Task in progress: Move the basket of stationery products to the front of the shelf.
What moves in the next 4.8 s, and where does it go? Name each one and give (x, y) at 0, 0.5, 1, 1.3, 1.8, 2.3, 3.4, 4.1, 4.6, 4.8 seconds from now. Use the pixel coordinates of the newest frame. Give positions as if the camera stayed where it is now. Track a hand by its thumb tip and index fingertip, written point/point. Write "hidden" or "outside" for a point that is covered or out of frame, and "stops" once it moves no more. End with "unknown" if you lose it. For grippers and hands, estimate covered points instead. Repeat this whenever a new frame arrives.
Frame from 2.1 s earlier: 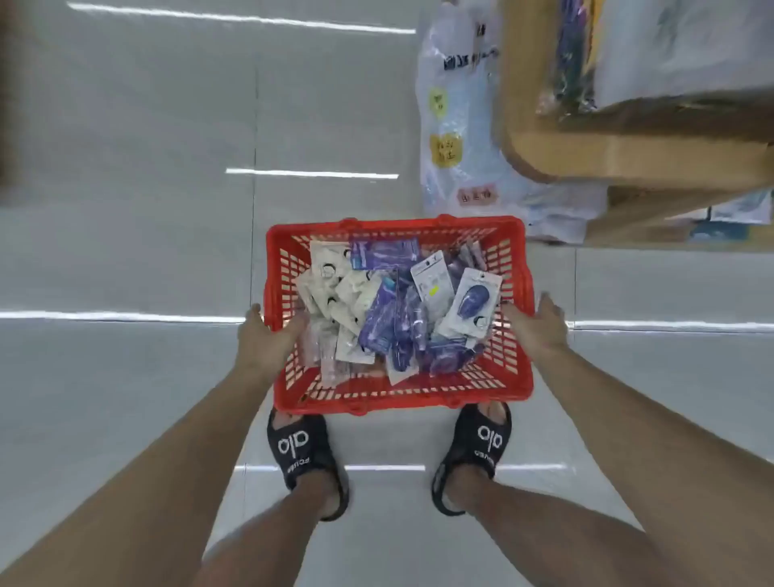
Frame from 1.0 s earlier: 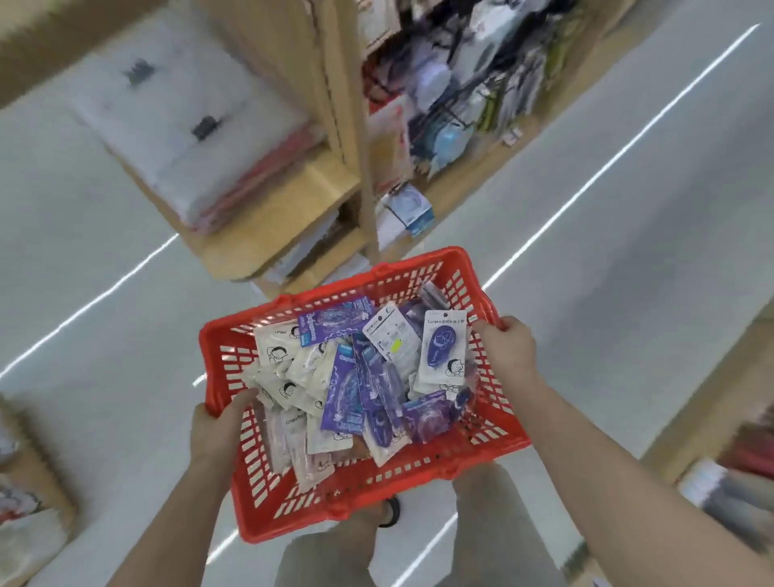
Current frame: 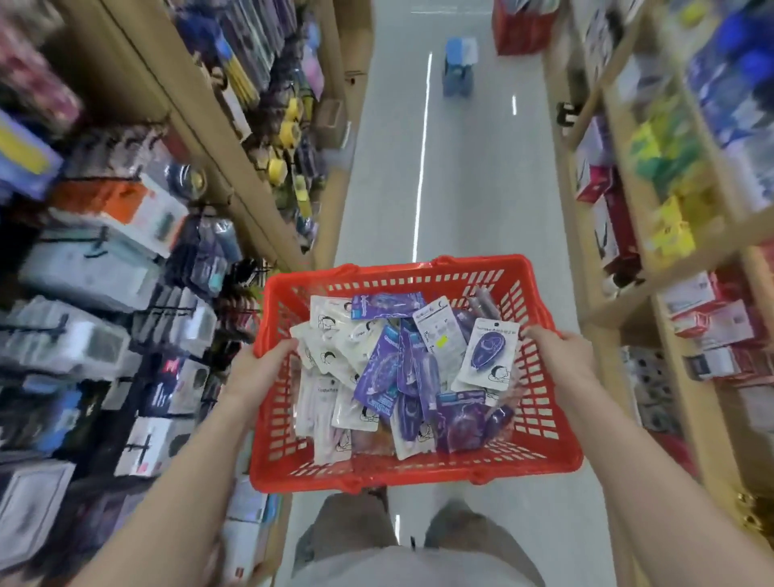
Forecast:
red plastic shopping basket: (414, 374) (449, 130) outside outside outside outside (399, 23) (395, 62) (395, 57) (395, 55)
purple correction tape pack: (388, 306) (435, 79) outside outside outside outside (375, 25) (373, 63) (373, 57) (374, 56)
purple correction tape pack: (380, 368) (424, 136) (436, 4) outside outside outside (397, 26) (393, 61) stops
left hand: (298, 339)/(286, 349) (363, 103)/(347, 129) outside/(379, 14) outside outside outside (388, 33)/(390, 47) (384, 72)/(388, 78) (383, 68)/(376, 78) (382, 55)/(368, 62)
right hand: (525, 325)/(530, 340) (533, 111)/(536, 124) outside outside outside outside (389, 2)/(392, 2) (382, 37)/(386, 37) stops

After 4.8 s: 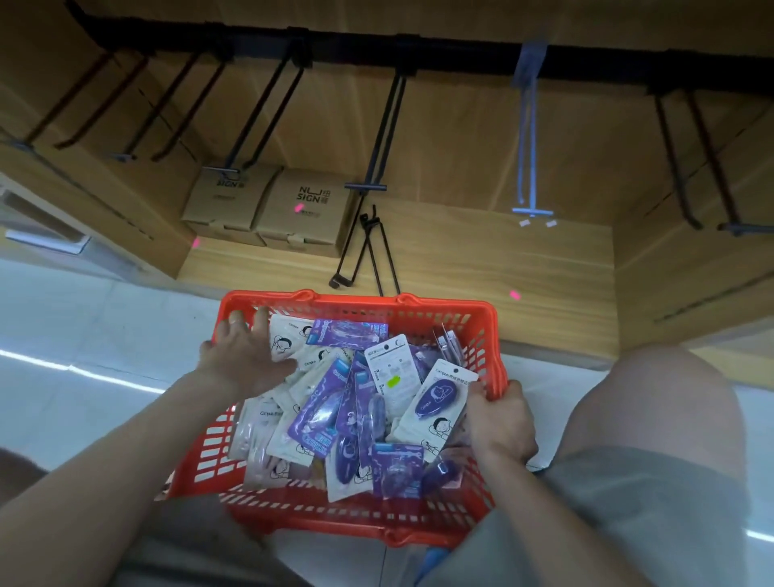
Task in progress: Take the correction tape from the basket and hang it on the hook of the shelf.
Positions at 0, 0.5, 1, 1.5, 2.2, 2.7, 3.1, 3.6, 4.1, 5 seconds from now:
purple correction tape pack: (348, 333) (346, 333) (334, 336) (329, 335) (320, 372) (324, 365) (346, 331) (371, 317) (241, 296) outside
purple correction tape pack: hidden hidden hidden hidden hidden hidden hidden hidden (192, 293) (1, 244)
purple correction tape pack: (321, 404) (326, 403) (324, 404) (317, 396) (319, 416) (347, 416) (355, 390) (353, 396) (170, 313) (16, 241)
left hand: (300, 357)/(263, 301) (330, 414)/(309, 374) (324, 411)/(310, 377) (312, 406)/(299, 389) (318, 426)/(305, 415) (347, 425)/(337, 410) (342, 424)/(338, 404) (353, 398)/(346, 395) (161, 299)/(148, 308) outside
right hand: (483, 379)/(490, 396) (476, 384)/(510, 375) (349, 344)/(356, 314) (349, 347)/(354, 344) (372, 372)/(369, 361) (351, 360)/(335, 333) (374, 342)/(372, 330) (385, 327)/(384, 316) (301, 307)/(295, 283) (95, 198)/(92, 185)

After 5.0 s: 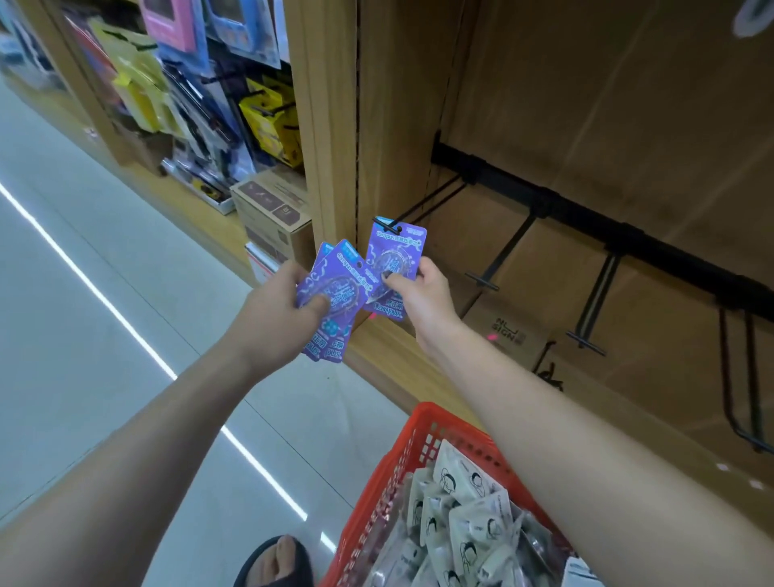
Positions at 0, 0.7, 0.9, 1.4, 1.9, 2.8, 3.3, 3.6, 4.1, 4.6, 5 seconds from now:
purple correction tape pack: (393, 266) (408, 251) (431, 232) (455, 218) stops
purple correction tape pack: (327, 297) (345, 289) (358, 281) (372, 283) (383, 299) (390, 265) (424, 238) (442, 225) stops
purple correction tape pack: (337, 299) (360, 291) (368, 286) (382, 285) (353, 286) (350, 289) (368, 284) (380, 281) (375, 266) (390, 276) (395, 260)
left hand: (326, 291)/(307, 294) (355, 281)/(332, 284) (364, 274)/(343, 278) (376, 270)/(355, 274) (342, 281)/(327, 287) (340, 279)/(327, 287) (362, 270)/(346, 279) (375, 269)/(360, 276) (366, 264)/(357, 263) (341, 206)/(306, 181) (325, 208)/(306, 184)
right hand: (386, 277)/(393, 267) (400, 265)/(403, 261) (426, 245)/(431, 247) (425, 272)/(427, 275) (384, 292)/(371, 288) (383, 274)/(383, 271) (419, 251)/(418, 249) (443, 237)/(444, 244) (406, 263)/(388, 264) (401, 277)/(405, 277) (405, 265)/(408, 265)

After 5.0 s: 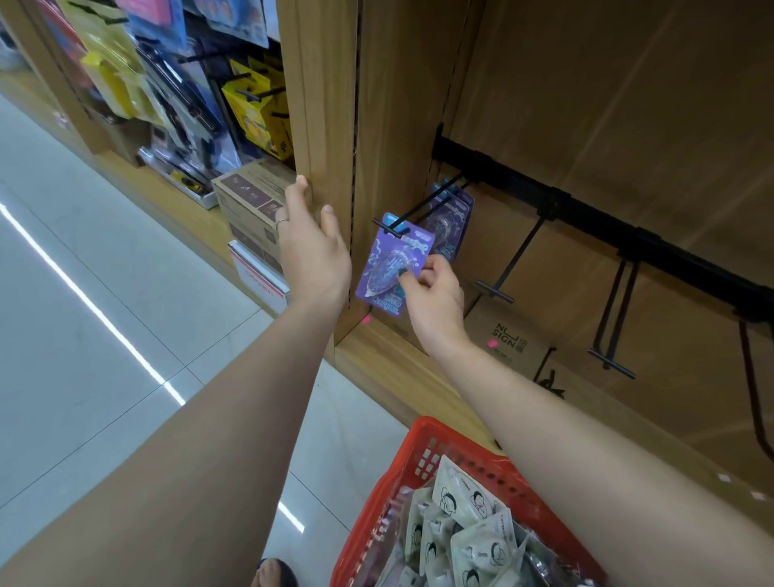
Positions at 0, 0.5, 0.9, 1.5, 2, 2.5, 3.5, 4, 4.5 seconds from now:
purple correction tape pack: (394, 264) (438, 227) stops
white cartoon correction tape pack: hidden hidden hidden outside (513, 572) (506, 584) (506, 561) (501, 557) (498, 548)
left hand: (318, 206)/(296, 178) (319, 207)/(302, 179) (411, 334)/(390, 321) outside/(474, 556) (480, 585)/(479, 566) outside/(472, 577) (433, 530)/(425, 493) (424, 515)/(422, 490) (420, 494)/(435, 485)
right hand: (405, 269)/(408, 269) (440, 242)/(448, 249) (502, 387)/(505, 379) outside/(524, 559) outside/(539, 533) (521, 585)/(523, 560) (511, 555)/(498, 534) (505, 549)/(502, 522) (505, 538)/(491, 516)

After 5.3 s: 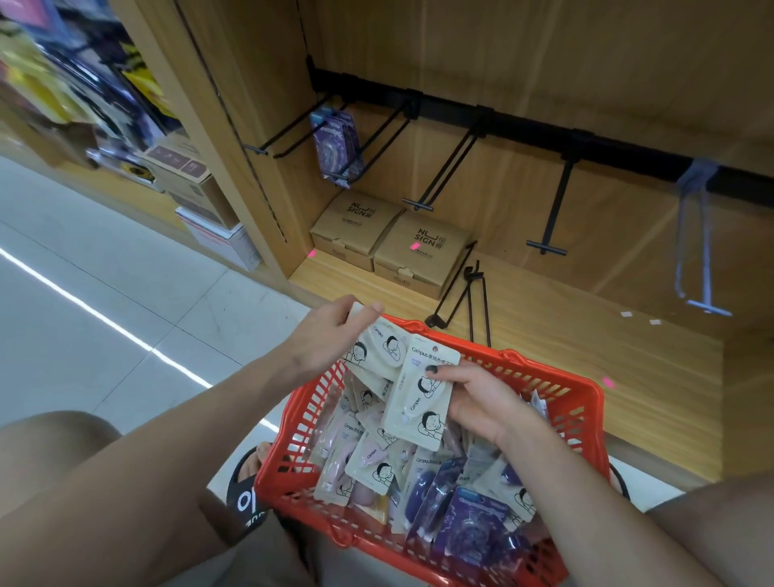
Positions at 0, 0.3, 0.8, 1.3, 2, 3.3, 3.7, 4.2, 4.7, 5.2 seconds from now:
white cartoon correction tape pack: (422, 392) (418, 383) (384, 309) (352, 264) (334, 220) (371, 174) (396, 159) (350, 143) stops
white cartoon correction tape pack: (380, 343) (362, 326) (355, 288) (290, 261) (284, 250) (307, 228) (303, 218) (296, 215) (348, 216) (336, 212)
white cartoon correction tape pack: (365, 356) (358, 352) hidden hidden hidden hidden hidden hidden (293, 234) (298, 235)
left hand: (383, 304)/(359, 326) (366, 318)/(349, 296) (364, 270)/(358, 289) (295, 235)/(296, 235) (295, 228)/(286, 230) (318, 205)/(310, 206) (313, 194)/(310, 192) (298, 183)/(299, 182) (295, 207)/(283, 204) (305, 224)/(289, 205)
right hand: (425, 380)/(410, 362) (425, 372)/(413, 350) (402, 302)/(391, 284) (367, 263)/(367, 242) (344, 217)/(348, 196) (376, 173)/(377, 174) (392, 154)/(416, 174) (325, 216)/(324, 222) (359, 230)/(369, 219) (345, 222)/(355, 210)

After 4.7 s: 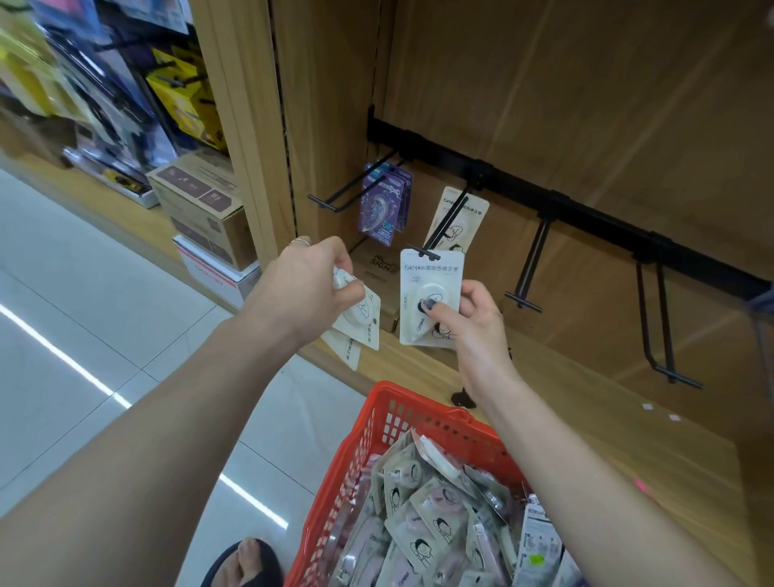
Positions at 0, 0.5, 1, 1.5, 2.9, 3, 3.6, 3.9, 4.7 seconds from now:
white cartoon correction tape pack: (431, 298) (416, 291) (416, 296) (444, 246) (459, 228) stops
white cartoon correction tape pack: (357, 309) (361, 309) (363, 307) (373, 304) (407, 295) (411, 302) (406, 320) (416, 303) (432, 265)
white cartoon correction tape pack: (341, 339) (346, 341) (348, 338) (357, 336) (360, 361) (351, 364) (356, 371) (348, 349) (355, 324)
left hand: (364, 277)/(349, 272) (371, 298)/(357, 273) (373, 305)/(364, 275) (382, 292)/(371, 265) (389, 316)/(356, 305) (390, 321)/(344, 313) (397, 326)/(367, 324) (367, 309)/(354, 296) (378, 295)/(355, 278)
right hand: (424, 307)/(437, 296) (410, 296)/(421, 284) (411, 298)/(421, 286) (440, 247)/(444, 248) (424, 305)/(422, 286) (430, 304)/(437, 282) (398, 322)/(402, 296) (411, 311)/(416, 282) (425, 269)/(430, 265)

